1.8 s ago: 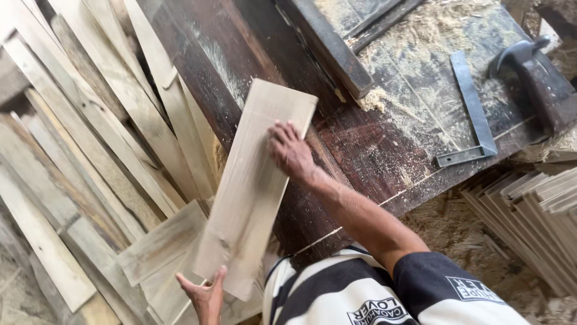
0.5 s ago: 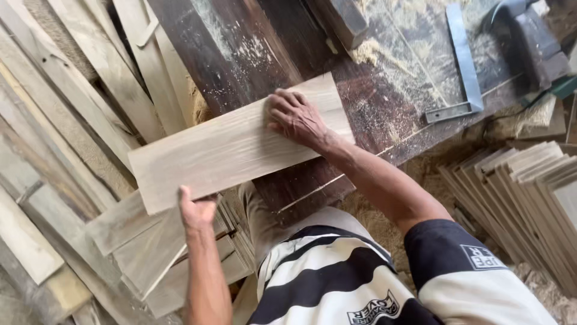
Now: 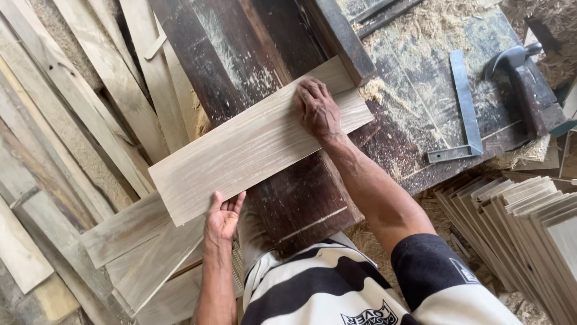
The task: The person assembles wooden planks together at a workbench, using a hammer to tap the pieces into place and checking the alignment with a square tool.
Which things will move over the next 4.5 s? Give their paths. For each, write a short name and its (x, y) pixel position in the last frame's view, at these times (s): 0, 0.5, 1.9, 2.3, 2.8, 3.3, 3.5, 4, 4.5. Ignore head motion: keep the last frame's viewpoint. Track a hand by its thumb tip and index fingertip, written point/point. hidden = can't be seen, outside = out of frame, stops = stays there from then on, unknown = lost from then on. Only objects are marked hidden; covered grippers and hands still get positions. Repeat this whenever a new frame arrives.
wide light wooden plank: (261, 140) (244, 108) (196, 49) (216, 157) (237, 199) (261, 154) (263, 144) (252, 124) (237, 97)
left hand: (215, 191)/(222, 184) (195, 161)/(201, 158) (143, 87)/(154, 90) (170, 205)/(177, 206) (104, 258)/(116, 244) (167, 178)/(167, 192) (182, 177)/(166, 182) (174, 156)/(145, 174) (157, 125)/(138, 138)
right hand: (297, 92)/(299, 83) (275, 60)/(277, 65) (222, 9)/(226, 12) (236, 158)/(238, 116) (280, 185)/(283, 182) (310, 120)/(317, 102) (314, 108)/(314, 89) (306, 83)/(300, 63) (286, 64)/(281, 44)

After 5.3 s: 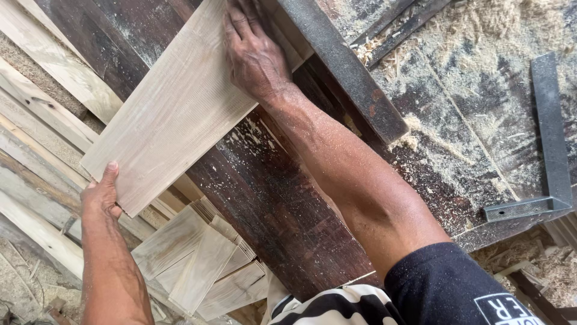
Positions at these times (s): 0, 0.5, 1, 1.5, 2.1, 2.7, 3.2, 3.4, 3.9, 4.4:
wide light wooden plank: (191, 97) (180, 83) (155, 65) (217, 143) (305, 183) (285, 222) (273, 227) (261, 215) (259, 173) (236, 146)
left hand: (116, 160)/(107, 176) (106, 149)/(98, 169) (97, 136)/(33, 120) (235, 240)/(205, 224) (174, 180)/(155, 171) (184, 238)/(188, 237) (185, 283)/(193, 265) (194, 266)/(196, 241) (210, 231)/(218, 218) (187, 217)/(195, 204)
right hand: (241, 41)/(229, 7) (227, 20)/outside outside (244, 137)/(217, 111) (317, 231)/(327, 193) (352, 225)/(365, 191) (316, 198)/(311, 179) (294, 168)/(293, 150) (286, 119)/(283, 109) (260, 94)/(260, 82)

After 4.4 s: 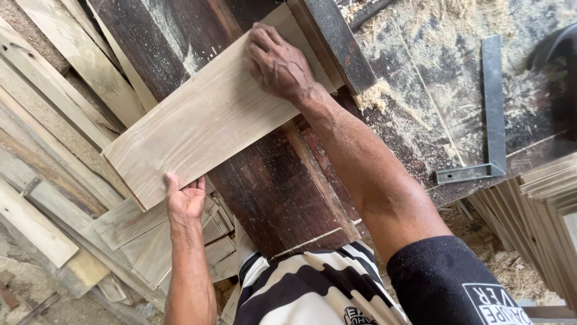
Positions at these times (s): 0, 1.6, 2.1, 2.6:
wide light wooden plank: (221, 108) (152, 24) (218, 163) (292, 194)
left hand: (164, 174)/(173, 165) (92, 94)/(107, 92) (171, 208)/(179, 199) (239, 224)/(246, 216)
right hand: (249, 58)/(251, 46) outside (250, 137)/(235, 118) (332, 177)/(347, 147)

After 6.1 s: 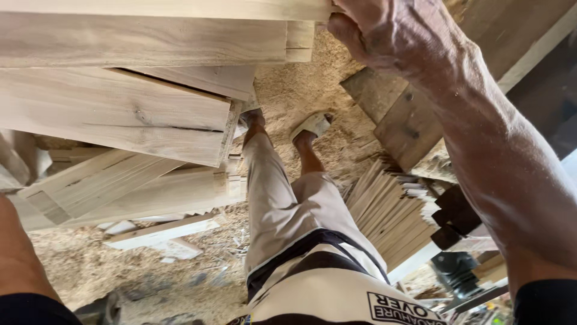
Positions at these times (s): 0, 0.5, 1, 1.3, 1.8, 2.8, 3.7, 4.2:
wide light wooden plank: hidden (178, 5) outside outside (220, 84) (432, 134) (473, 182) (482, 186)
metal try square: outside outside outside outside outside (575, 215) (536, 234) (542, 234)

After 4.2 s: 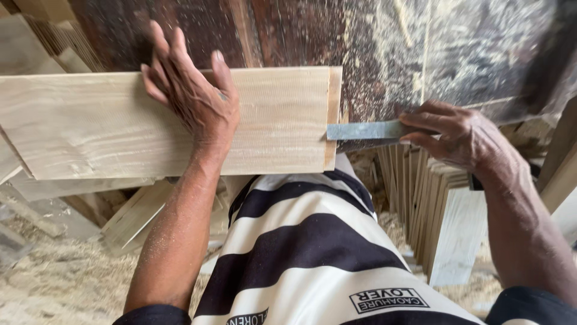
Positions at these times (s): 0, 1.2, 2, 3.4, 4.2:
wide light wooden plank: (171, 123) (164, 121) (161, 130) stops
metal try square: (392, 130) (450, 29) stops
claw hammer: (550, 59) (469, 43) outside outside outside
left hand: (215, 54)/(177, 29) (278, 45)/(258, 17) (380, 55)/outside (373, 55)/outside (374, 50)/outside
right hand: (409, 142)/(403, 123) (432, 80)/(428, 85) (230, 35)/(241, 31) outside (477, 12)/(474, 4)

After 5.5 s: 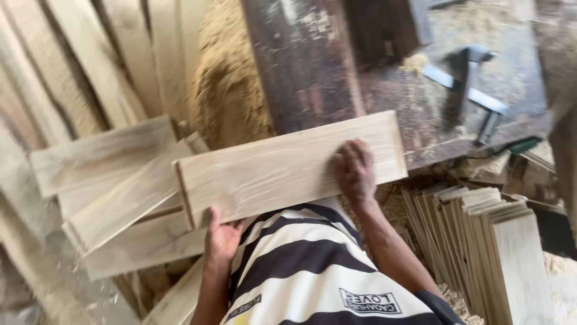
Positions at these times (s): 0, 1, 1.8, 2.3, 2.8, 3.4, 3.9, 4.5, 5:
wide light wooden plank: (290, 170) (287, 57) outside outside (240, 133) (285, 102) (286, 65) (271, 23) outside
left hand: (211, 209)/(222, 199) (207, 101)/(213, 98) (173, 31)/(178, 34) (155, 29)/(157, 33) (112, 181)/(127, 182) (176, 106)/(165, 110) (192, 85)/(154, 77) (177, 40)/(134, 34) outside
right hand: (342, 154)/(347, 144) (338, 29)/(338, 25) outside outside (276, 131)/(271, 118) (340, 82)/(349, 64) (341, 48)/(343, 31) (326, 6)/outside outside

